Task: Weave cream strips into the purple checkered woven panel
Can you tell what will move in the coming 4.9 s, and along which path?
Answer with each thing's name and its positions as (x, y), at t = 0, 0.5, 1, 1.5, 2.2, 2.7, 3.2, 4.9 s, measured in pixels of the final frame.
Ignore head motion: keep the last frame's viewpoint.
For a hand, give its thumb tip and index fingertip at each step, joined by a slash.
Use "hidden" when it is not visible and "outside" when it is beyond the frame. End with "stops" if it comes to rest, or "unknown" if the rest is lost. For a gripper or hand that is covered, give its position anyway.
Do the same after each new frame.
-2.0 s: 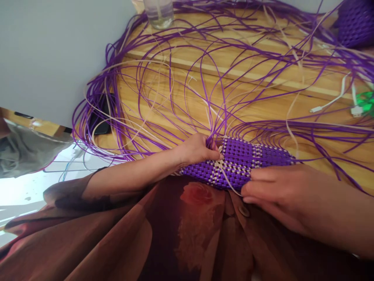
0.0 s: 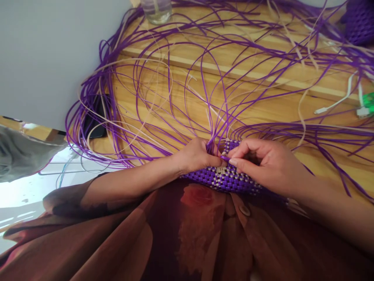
long cream weaving strip: (303, 133) (303, 129) (300, 127) (301, 129) (300, 128) (301, 129) (295, 124) (308, 133)
right hand: (231, 162)/(233, 165) (233, 162)/(232, 163) (233, 171)/(233, 173) (234, 162)/(232, 165) (229, 155)/(224, 150) (225, 155)/(219, 155) (218, 157)/(221, 159) (213, 153)/(212, 155)

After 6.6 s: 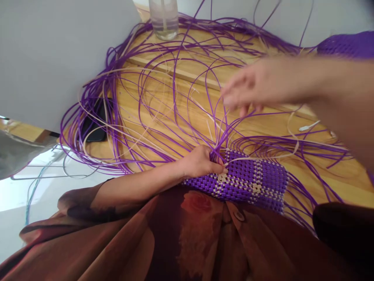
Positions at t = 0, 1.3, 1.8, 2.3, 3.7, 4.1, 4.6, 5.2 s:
purple checkered woven panel: (238, 179) (239, 182) (240, 182) (241, 183) (242, 183) stops
left hand: (229, 172)/(222, 171) (227, 163)/(220, 162) (222, 161)/(220, 161) (219, 165)/(214, 163) (228, 170)/(217, 167) (223, 173)/(215, 168) (229, 171)/(219, 167) (227, 174)/(216, 169)
right hand: (224, 126)/(222, 126) (214, 153)/(211, 158) (224, 166)/(209, 157) (222, 167)/(221, 166) (229, 169)/(228, 169) (230, 170)/(227, 173) (227, 170)/(226, 171) (230, 171)/(227, 173)

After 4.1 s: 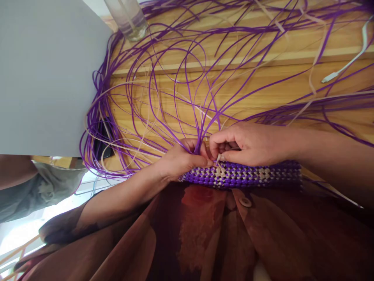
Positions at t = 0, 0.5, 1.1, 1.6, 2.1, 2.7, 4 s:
purple checkered woven panel: (240, 172) (240, 172) (241, 173) (240, 173) (236, 170) (240, 162) (242, 160)
long cream weaving strip: (303, 112) (301, 114) (303, 114) (300, 114) (299, 113) (284, 117) (255, 105)
left hand: (215, 164)/(207, 160) (221, 161)/(212, 157) (219, 164)/(208, 161) (221, 161)/(212, 158) (221, 164)/(211, 162) (219, 164)/(210, 162) (222, 164)/(217, 163)
right hand: (222, 159)/(220, 163) (222, 159)/(222, 160) (224, 160)/(222, 163) (223, 157)/(222, 160) (230, 163)/(228, 161) (230, 183)/(235, 186) (221, 183)/(226, 187)

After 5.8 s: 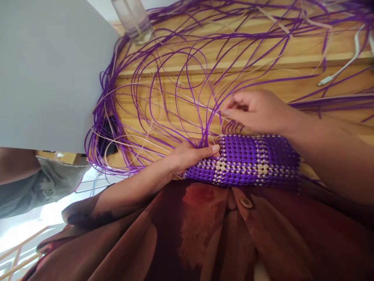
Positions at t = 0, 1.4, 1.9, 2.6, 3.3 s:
purple checkered woven panel: (241, 159) (237, 172) (244, 169) (246, 165) (248, 169)
long cream weaving strip: (225, 113) (220, 124) hidden hidden hidden
left hand: (222, 147)/(217, 154) (215, 166)/(216, 158) (225, 153)/(223, 146) (223, 161)/(224, 155) (236, 144)/(239, 134)
right hand: (223, 115)/(223, 116) (222, 156)/(220, 158) (230, 147)/(230, 148) (224, 143)/(226, 143) (255, 183)/(262, 152)

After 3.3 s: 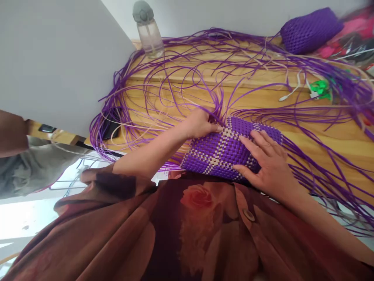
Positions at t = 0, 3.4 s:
purple checkered woven panel: (231, 150) (230, 139)
left hand: (223, 128)/(225, 123) (214, 131)/(216, 131)
right hand: (237, 162)/(241, 137) (184, 168)/(185, 161)

